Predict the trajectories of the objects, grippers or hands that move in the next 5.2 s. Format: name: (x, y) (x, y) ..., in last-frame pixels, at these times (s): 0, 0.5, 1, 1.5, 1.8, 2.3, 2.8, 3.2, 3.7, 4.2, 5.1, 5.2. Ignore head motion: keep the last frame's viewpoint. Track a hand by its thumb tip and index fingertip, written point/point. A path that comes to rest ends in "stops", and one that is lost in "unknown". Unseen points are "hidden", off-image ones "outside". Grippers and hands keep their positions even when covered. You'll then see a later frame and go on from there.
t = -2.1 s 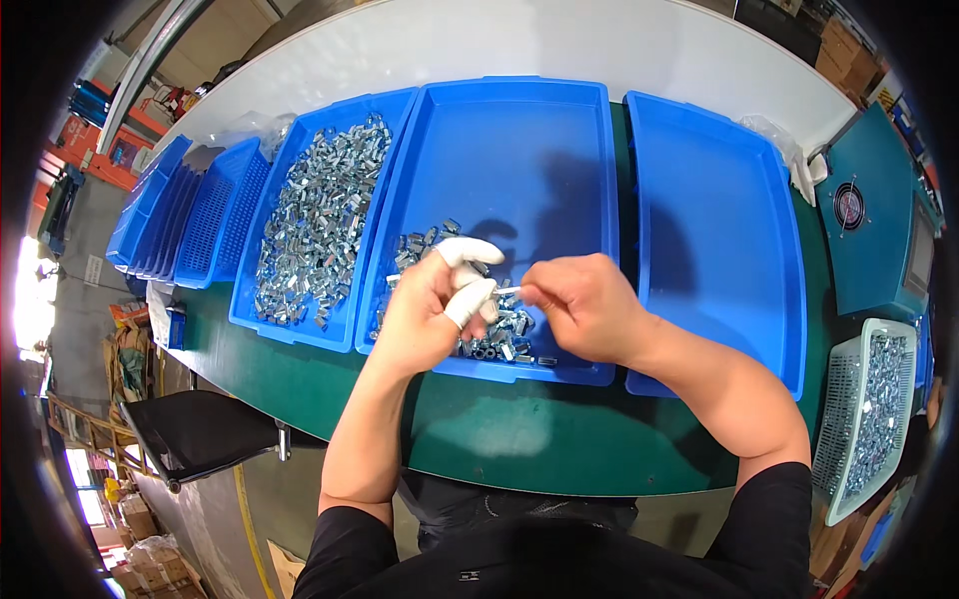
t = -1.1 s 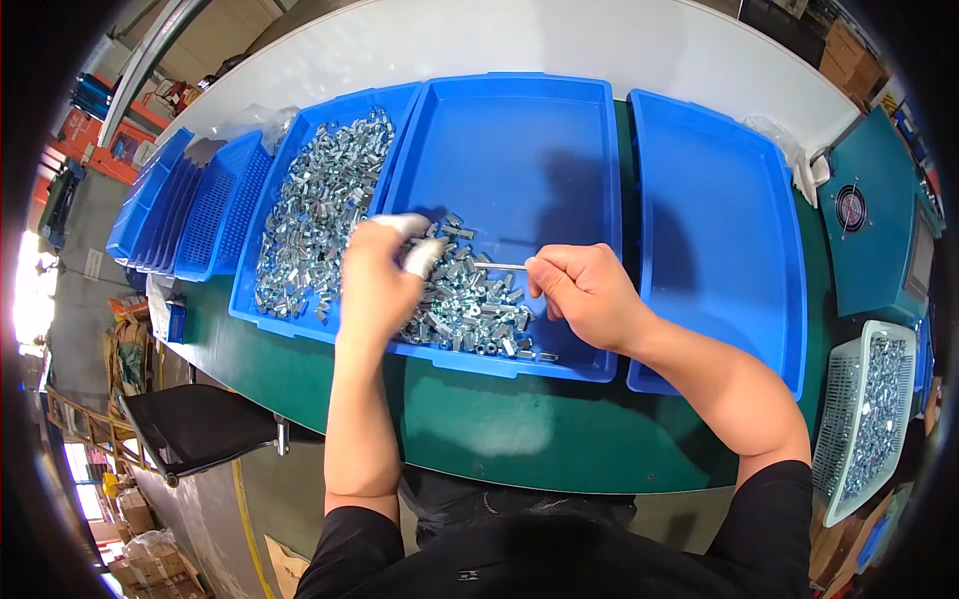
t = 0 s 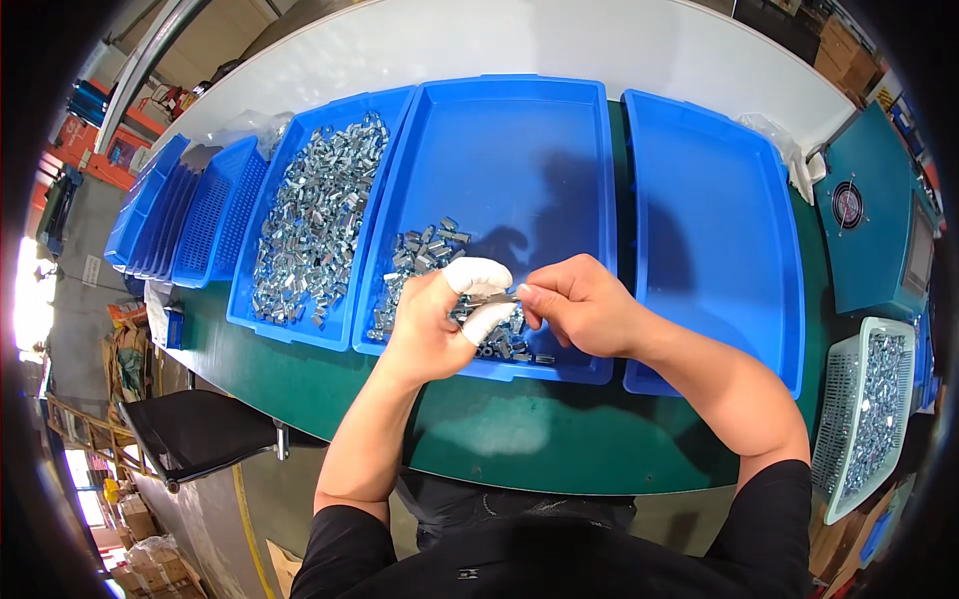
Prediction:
thin metal gauge pin: (509, 295) (500, 268) (496, 279) (505, 272) (509, 275) (513, 272) (513, 286) (502, 271) (500, 274) (506, 272) (499, 279) (500, 279)
small metal sleeve: hidden hidden hidden (475, 271) (482, 277) (487, 272) (489, 287) hidden hidden hidden hidden hidden
left hand: (507, 300)/(501, 273) (356, 216)/(351, 211) (431, 275)/(432, 260) (462, 262)/(468, 247) (481, 271)/(479, 267) (477, 254)/(477, 258) (509, 298)/(506, 281) (357, 221)/(347, 208) (427, 265)/(436, 245) (475, 274)/(475, 257) (363, 229)/(361, 214) (391, 253)/(401, 233)
right hand: (520, 293)/(535, 321) (524, 268)/(538, 301) (520, 276)/(536, 304) (527, 267)/(538, 299) (531, 273)/(538, 294) (532, 274)/(543, 281) (519, 283)/(542, 322) (528, 267)/(545, 306) (524, 272)/(540, 306) stops

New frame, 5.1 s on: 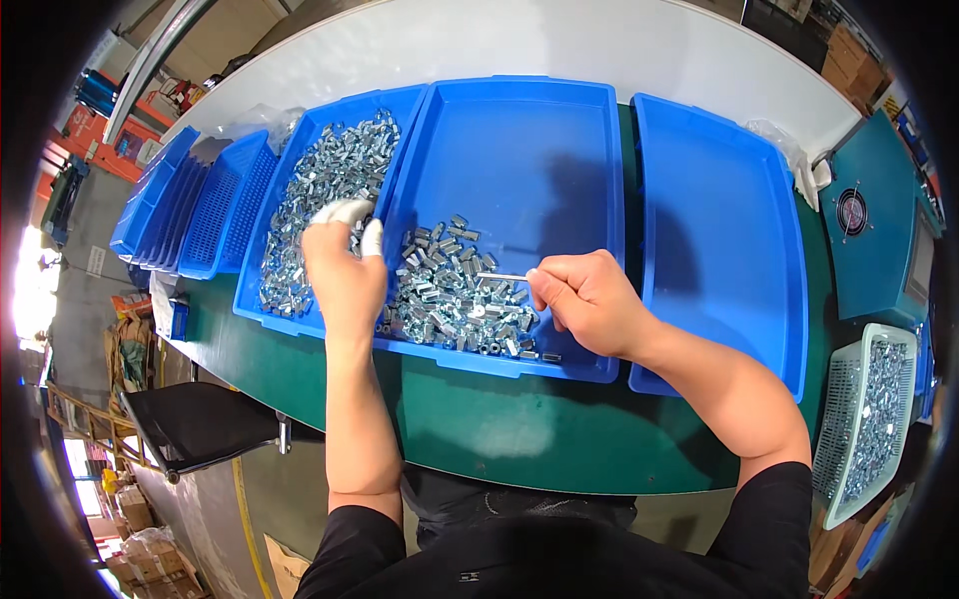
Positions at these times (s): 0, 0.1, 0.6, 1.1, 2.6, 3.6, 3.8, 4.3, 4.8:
thin metal gauge pin: (506, 277) (508, 276) (505, 276) (510, 268) (505, 273) (517, 275) (517, 277) (521, 275) (526, 285)
small metal sleeve: hidden hidden (426, 244) (476, 264) hidden hidden hidden hidden hidden
left hand: (371, 225)/(370, 209) (399, 250)/(410, 230) (421, 257)/(430, 238) (470, 261)/(473, 248) (442, 284)/(451, 269) (486, 265)/(488, 259) (490, 263)/(491, 266) (493, 260)/(493, 265) (512, 282)/(512, 284)

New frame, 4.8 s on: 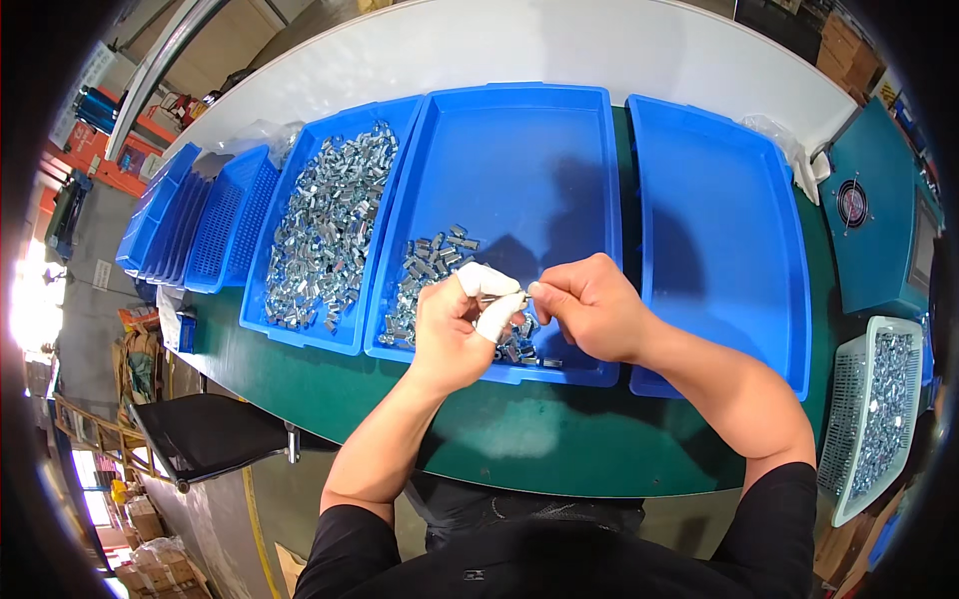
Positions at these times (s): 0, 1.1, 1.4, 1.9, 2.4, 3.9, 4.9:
thin metal gauge pin: (526, 292) (505, 273) (508, 273) (514, 284) (519, 286) (515, 262) (513, 268)
small metal sleeve: hidden hidden (472, 271) (489, 284) (500, 287) hidden hidden
left hand: (512, 289)/(512, 291) (469, 303)/(477, 282) (469, 276)/(471, 266) (488, 289)/(485, 273) (501, 286)/(493, 280) (452, 283)/(443, 260) (466, 272)/(468, 257)
right hand: (533, 286)/(552, 310) (533, 273)/(545, 302) (534, 273)/(545, 301) (532, 282)/(544, 301) (534, 288)/(559, 301) (541, 268)/(561, 293) (541, 262)/(553, 300)

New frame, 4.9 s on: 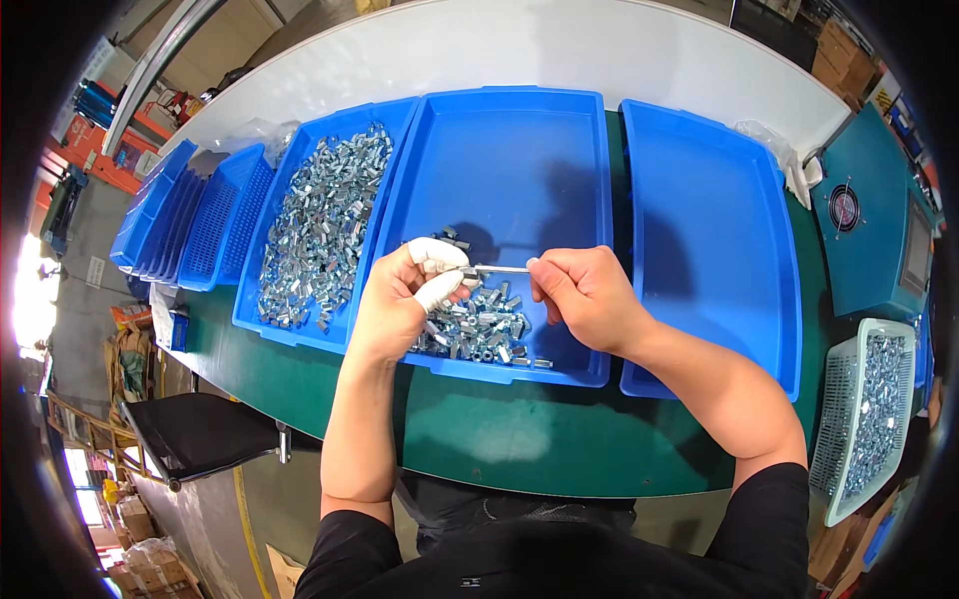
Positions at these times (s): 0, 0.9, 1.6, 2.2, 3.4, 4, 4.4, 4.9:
thin metal gauge pin: (505, 270) (509, 282) (512, 282) (512, 281) (504, 278) (502, 291) (507, 263) (505, 265)
small metal sleeve: (466, 271) (483, 283) (489, 282) (489, 282) hidden hidden hidden hidden
left hand: (458, 273)/(460, 258) (483, 282)/(477, 276) (484, 277)/(477, 273) (489, 285)/(482, 278) (427, 246)/(429, 246) (470, 278)/(476, 289) (346, 224)/(329, 214) (479, 289)/(474, 279)
right hand: (532, 264)/(544, 301) (530, 274)/(546, 296) (532, 273)/(545, 299) (534, 276)/(548, 300) (529, 280)/(541, 304) (522, 291)/(543, 309) (536, 265)/(547, 291) (532, 267)/(543, 291)

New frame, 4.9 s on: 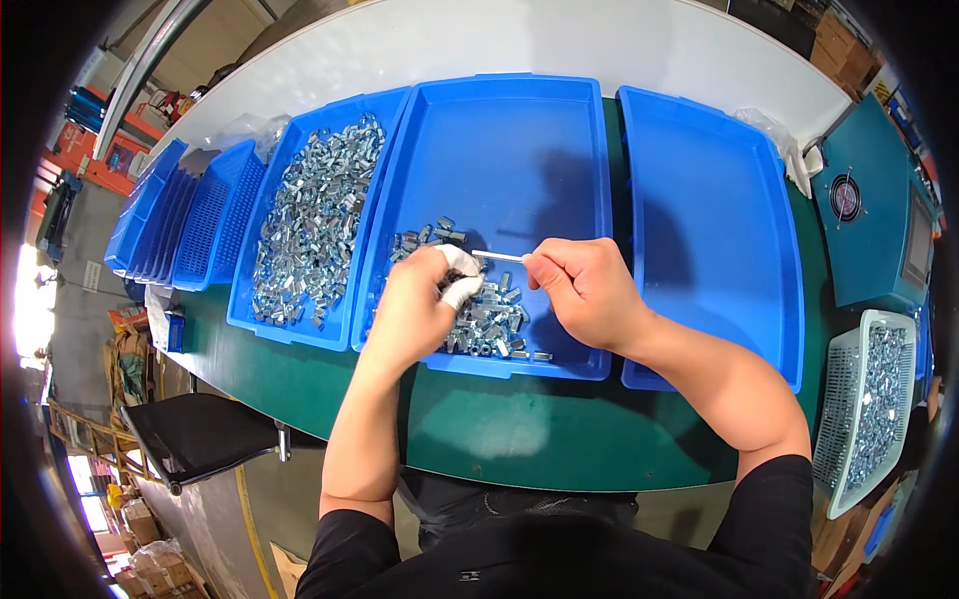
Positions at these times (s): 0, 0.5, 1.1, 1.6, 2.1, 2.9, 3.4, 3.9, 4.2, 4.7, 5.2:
thin metal gauge pin: (501, 256) (499, 272) (510, 287) (500, 265) (496, 268) (495, 264) (505, 272) (509, 283) (499, 279) (498, 248) (508, 231)
small metal sleeve: hidden (469, 273) (485, 291) hidden hidden hidden hidden hidden hidden hidden hidden
small metal sleeve: hidden hidden hidden hidden hidden (456, 258) (481, 273) (483, 292) hidden hidden hidden
left hand: (475, 282)/(469, 271) (470, 281)/(469, 259) (504, 299)/(501, 283) (346, 223)/(330, 206) (442, 256)/(453, 233) (459, 270)/(463, 239) (481, 273)/(477, 264) (507, 300)/(501, 286) (466, 268)/(462, 266) (439, 254)/(437, 228) (462, 241)/(463, 225)
right hand: (529, 258)/(541, 283) (525, 268)/(536, 289) (520, 284)/(537, 314) (532, 261)/(543, 288) (524, 266)/(537, 292) (527, 261)/(541, 289) (525, 274)/(535, 289) (515, 283)/(537, 314) (516, 270)/(536, 303) (524, 248)/(537, 282) (536, 232)/(546, 262)

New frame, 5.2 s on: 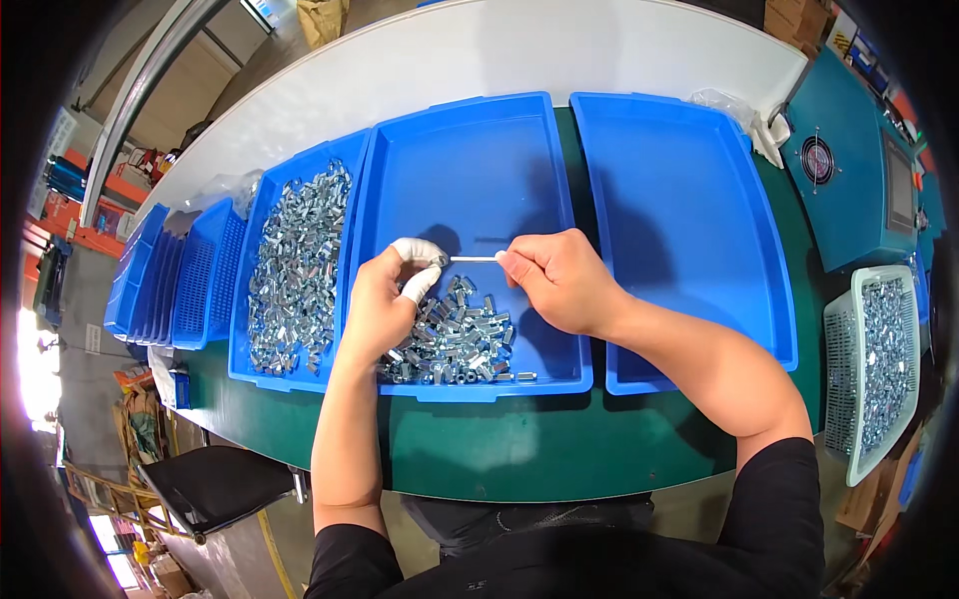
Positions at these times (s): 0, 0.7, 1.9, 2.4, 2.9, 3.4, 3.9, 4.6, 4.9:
thin metal gauge pin: (477, 259) (477, 291) (449, 296) (449, 295) (447, 313) (455, 327) (458, 329) (458, 338) (460, 353)
small metal sleeve: (441, 261) (457, 294) hidden hidden hidden hidden hidden hidden hidden
small metal sleeve: hidden hidden hidden hidden (413, 315) (433, 329) (435, 329) (438, 345) (442, 362)
left hand: (437, 274)/(436, 258) (458, 297)/(453, 288) (364, 309)/(370, 283) (386, 312)/(387, 299) (410, 313)/(408, 293) (433, 330)/(425, 321) (441, 330)/(434, 324) (443, 342)/(439, 333) (458, 354)/(446, 334)
right hand: (503, 257)/(519, 283) (493, 288)/(509, 300) (477, 292)/(495, 309) (478, 291)/(496, 310) (476, 302)/(503, 317) (479, 324)/(507, 328) (480, 322)/(512, 332) (470, 334)/(504, 355) (474, 341)/(501, 358)

